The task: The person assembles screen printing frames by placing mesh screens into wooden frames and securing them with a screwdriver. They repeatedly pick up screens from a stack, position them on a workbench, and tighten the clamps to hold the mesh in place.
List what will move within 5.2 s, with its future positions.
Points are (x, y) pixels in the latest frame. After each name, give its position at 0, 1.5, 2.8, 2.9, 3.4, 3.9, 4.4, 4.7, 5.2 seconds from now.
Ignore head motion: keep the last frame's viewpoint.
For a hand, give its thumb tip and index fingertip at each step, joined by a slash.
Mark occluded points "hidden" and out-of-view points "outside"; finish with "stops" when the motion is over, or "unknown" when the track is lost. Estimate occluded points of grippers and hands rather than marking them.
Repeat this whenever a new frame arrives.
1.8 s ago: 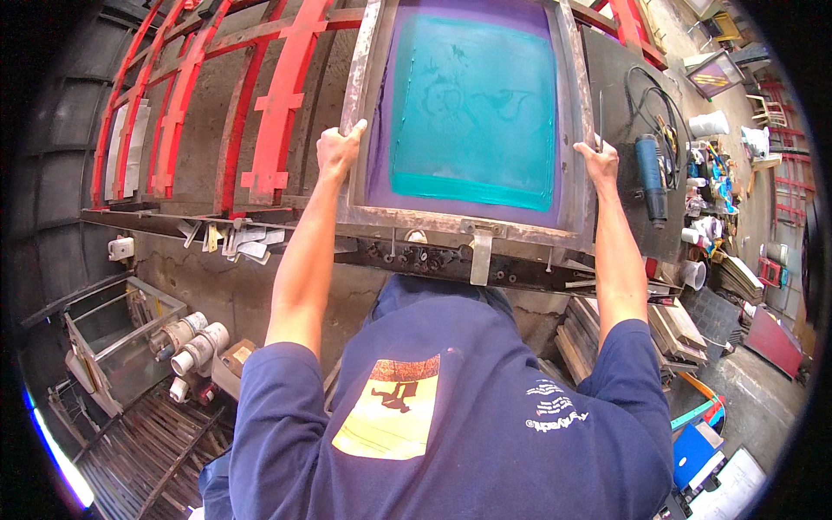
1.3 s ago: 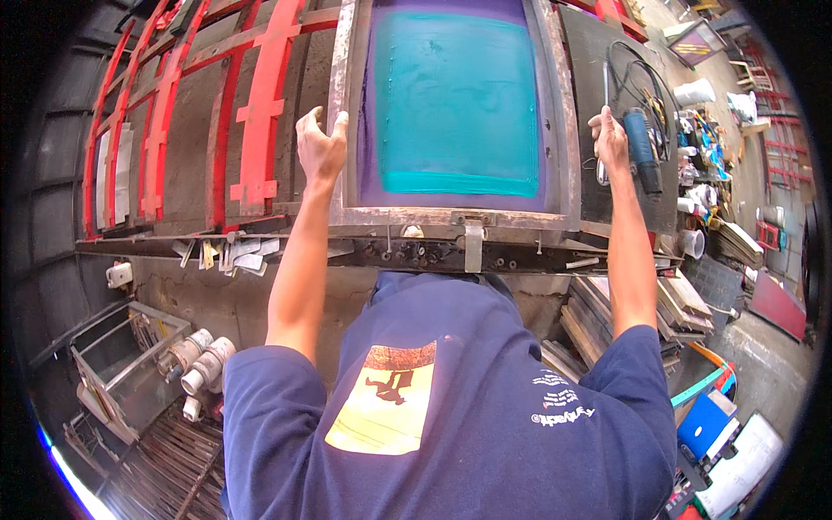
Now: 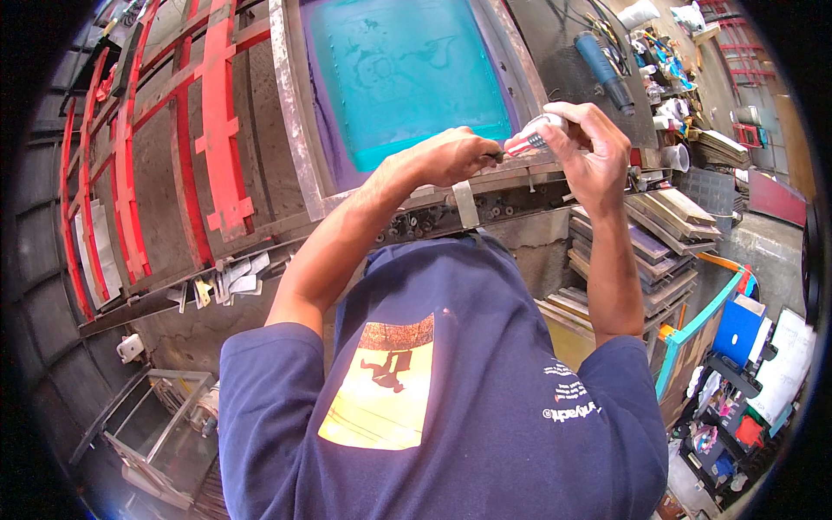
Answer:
screwdriver with stars-and-stripes handle: (523, 143) (521, 131) (512, 134) (514, 139) (519, 132) (514, 125) (524, 126) (523, 126) (531, 137)
left hand: (492, 165)/(498, 161) (519, 155)/(513, 136) (508, 141)/(493, 129) (510, 148)/(495, 136) (513, 148)/(504, 126) (513, 135)/(500, 115) (511, 148)/(502, 124) (517, 143)/(508, 115) (480, 164)/(469, 143)
right hand: (540, 126)/(551, 110) (506, 132)/(530, 113) (510, 143)/(507, 115) (514, 148)/(507, 118) (518, 149)/(519, 118) (514, 142)/(513, 112) (527, 136)/(520, 109) (526, 138)/(517, 110) (531, 144)/(525, 116)

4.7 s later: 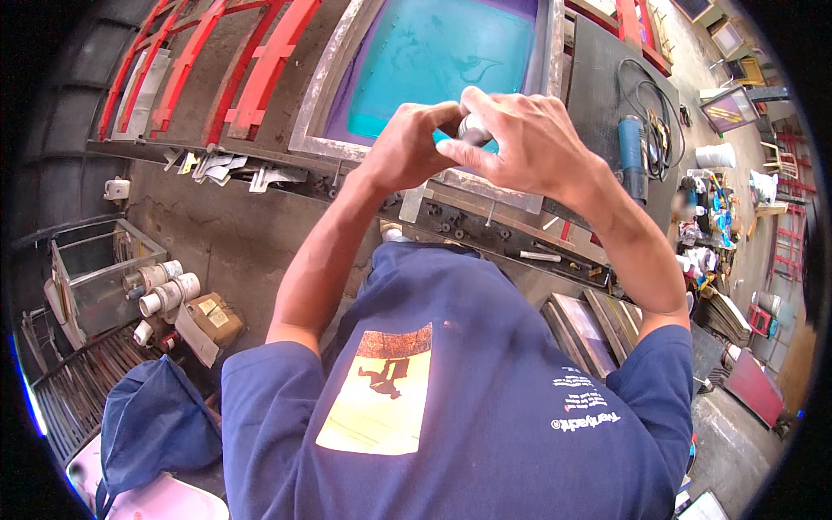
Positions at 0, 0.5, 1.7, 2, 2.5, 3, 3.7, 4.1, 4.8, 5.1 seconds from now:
screwdriver with stars-and-stripes handle: (472, 129) (475, 141) (530, 212) (495, 170) (489, 169) (505, 180) (442, 116) (435, 119) (440, 128) (417, 138)
left hand: (470, 151)/(473, 122) (446, 169)/(446, 147) (457, 220)/(452, 214) (443, 201)/(438, 192) (449, 204)/(439, 199) (457, 212)/(448, 212) (419, 150)/(415, 148) (420, 158)/(420, 159) (413, 164)/(419, 159) (408, 164)/(413, 144)
right hand: (466, 138)/(477, 115) (469, 145)/(480, 122) (528, 213)/(540, 201) (497, 173)/(507, 160) (489, 170)/(502, 157) (502, 184)/(516, 173) (431, 125)/(443, 106) (419, 123)/(439, 108) (407, 140)/(454, 126) (397, 157)/(412, 131)

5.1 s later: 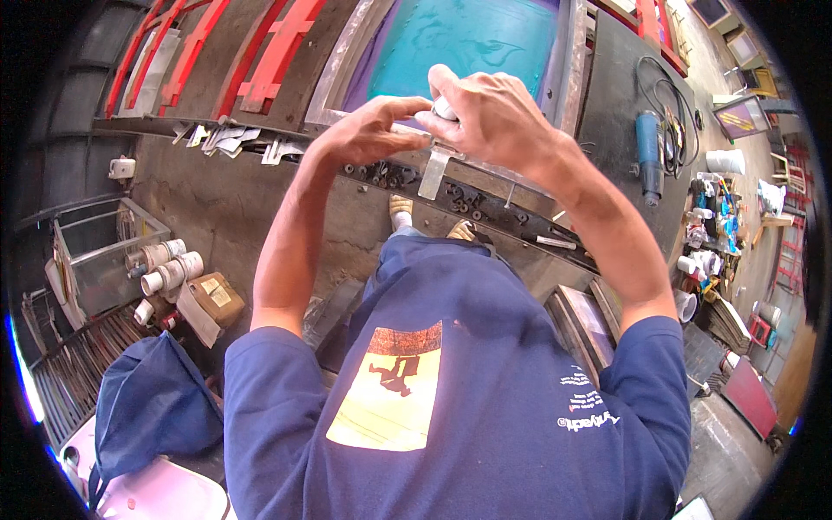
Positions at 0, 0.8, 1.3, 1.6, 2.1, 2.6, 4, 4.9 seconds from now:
screwdriver with stars-and-stripes handle: (445, 110) (439, 100) (442, 97) (434, 113) (428, 113) (453, 109) (456, 97) (443, 96)
left hand: (431, 138)/(436, 120) (450, 129)/(445, 108) (447, 126)/(444, 105) (446, 133)/(439, 118) (446, 129)/(444, 112) (453, 128)/(453, 111) (456, 120)/(452, 100) (450, 112)/(439, 100)
right hand: (423, 128)/(439, 103) (430, 104)/(445, 79) (439, 109)/(450, 81) (433, 122)/(440, 94) (423, 128)/(430, 91) (455, 120)/(454, 96) (455, 108)/(461, 82) (427, 107)/(446, 81)

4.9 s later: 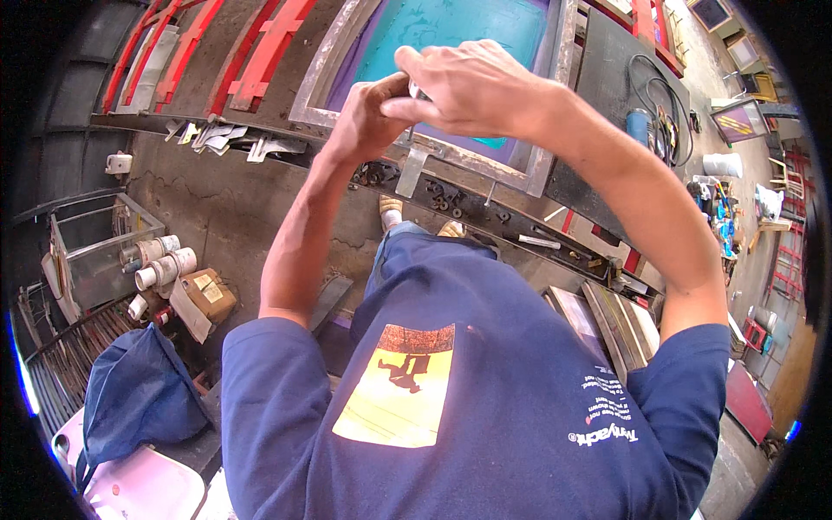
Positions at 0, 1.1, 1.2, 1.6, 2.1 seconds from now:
screwdriver with stars-and-stripes handle: (417, 91) (430, 102) (433, 110) (444, 101) (441, 91)
left hand: (427, 108)/(417, 96) (449, 118)/(435, 98) (438, 131)/(430, 111) (448, 124)/(440, 104) (449, 105)/(447, 82)
right hand: (399, 103)/(422, 76) (421, 111)/(438, 85) (425, 117)/(425, 87) (444, 104)/(450, 79) (433, 109)/(447, 80)

